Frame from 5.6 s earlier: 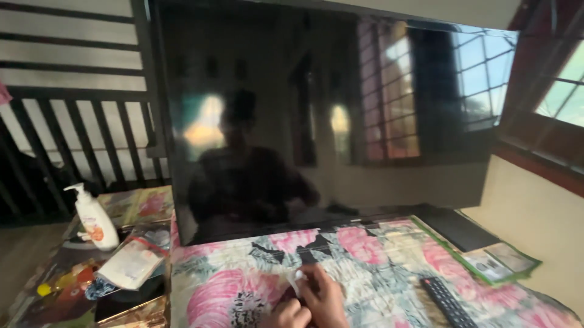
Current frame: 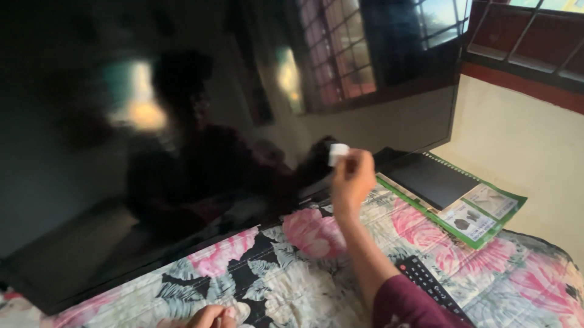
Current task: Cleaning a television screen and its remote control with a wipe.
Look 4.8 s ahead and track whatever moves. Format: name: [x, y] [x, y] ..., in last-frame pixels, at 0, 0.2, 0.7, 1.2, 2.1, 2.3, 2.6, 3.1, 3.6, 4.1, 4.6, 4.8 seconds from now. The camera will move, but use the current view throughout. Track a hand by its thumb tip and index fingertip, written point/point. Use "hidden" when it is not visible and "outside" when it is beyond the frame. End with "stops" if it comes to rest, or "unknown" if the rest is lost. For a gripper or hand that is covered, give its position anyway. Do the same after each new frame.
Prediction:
small white wipe: [338, 153] [316, 161] [286, 178] [291, 191] [201, 232] [271, 227] [410, 257] [256, 275] [216, 282] [248, 255] [219, 293] outside
black TV remote control: [433, 290] [433, 290] [433, 290] [433, 290] [433, 290] [433, 290] [433, 290] [272, 289] [242, 318] [237, 311] [225, 309] [209, 312]
left hand: [226, 308]/[222, 313] [226, 306]/[224, 312] [234, 299]/[231, 304] [238, 293]/[233, 294] [238, 280]/[234, 282] [240, 281]/[237, 278] [244, 276]/[238, 274] [225, 262]/[266, 254] [213, 280]/[236, 254] [212, 283]/[234, 266] [196, 282]/[216, 269] [178, 290]/[205, 273]
right hand: [340, 158]/[345, 156] [327, 162]/[331, 161] [305, 175]/[303, 171] [293, 205]/[301, 200] [212, 234]/[212, 229] [285, 229]/[272, 217] [420, 255]/[416, 242] [269, 278]/[264, 267] [237, 275]/[223, 269] [260, 260]/[247, 252] [237, 296]/[222, 288] outside

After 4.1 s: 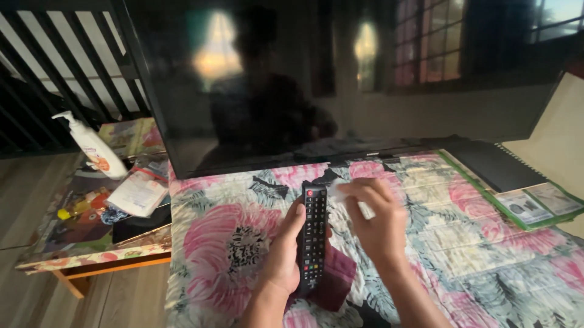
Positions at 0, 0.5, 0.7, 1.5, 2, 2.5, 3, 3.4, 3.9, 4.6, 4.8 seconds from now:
small white wipe: [336, 192] [308, 213] [299, 254] [295, 266] [318, 238] [297, 292] [302, 299] [299, 209] [287, 233] [310, 225] [295, 208]
black TV remote control: [313, 237] [307, 228] [297, 224] [270, 218] [282, 236] [280, 238] [278, 239] [300, 260] [288, 254] [285, 253] [296, 258]
left hand: [301, 206]/[316, 203] [291, 200]/[305, 198] [278, 200]/[297, 198] [239, 196]/[272, 196] [254, 201]/[286, 200] [260, 202]/[285, 199] [259, 206]/[275, 187] [284, 211]/[314, 203] [266, 203]/[298, 185] [261, 201]/[297, 185] [281, 206]/[313, 196]
right hand: [343, 200]/[337, 188] [320, 221]/[312, 208] [308, 252]/[300, 246] [301, 280]/[294, 275] [324, 247]/[319, 238] [311, 288]/[301, 283] [314, 305]/[300, 297] [314, 224]/[307, 215] [307, 237]/[294, 227] [320, 236]/[306, 227] [310, 226]/[300, 212]

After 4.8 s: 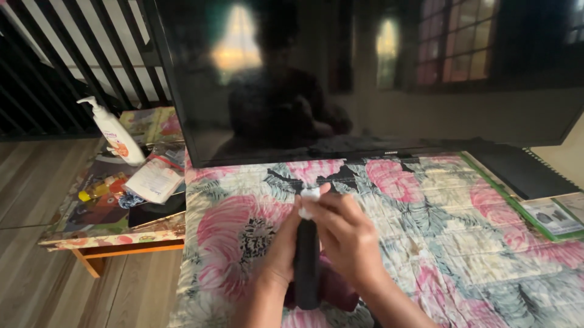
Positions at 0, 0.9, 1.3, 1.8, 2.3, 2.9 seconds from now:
small white wipe: [309, 200] [312, 210] [323, 287] [325, 264] [325, 197] [323, 239]
black TV remote control: [308, 250] [297, 232] [287, 225] [293, 220] [312, 215] [295, 205]
left hand: [295, 197]/[327, 189] [271, 183]/[300, 173] [256, 184]/[282, 182] [278, 174]/[283, 185] [289, 183]/[300, 167] [269, 178]/[281, 162]
right hand: [323, 219]/[315, 204] [322, 222]/[320, 208] [326, 287]/[318, 283] [331, 264]/[324, 260] [333, 205]/[329, 196] [332, 242]/[323, 235]

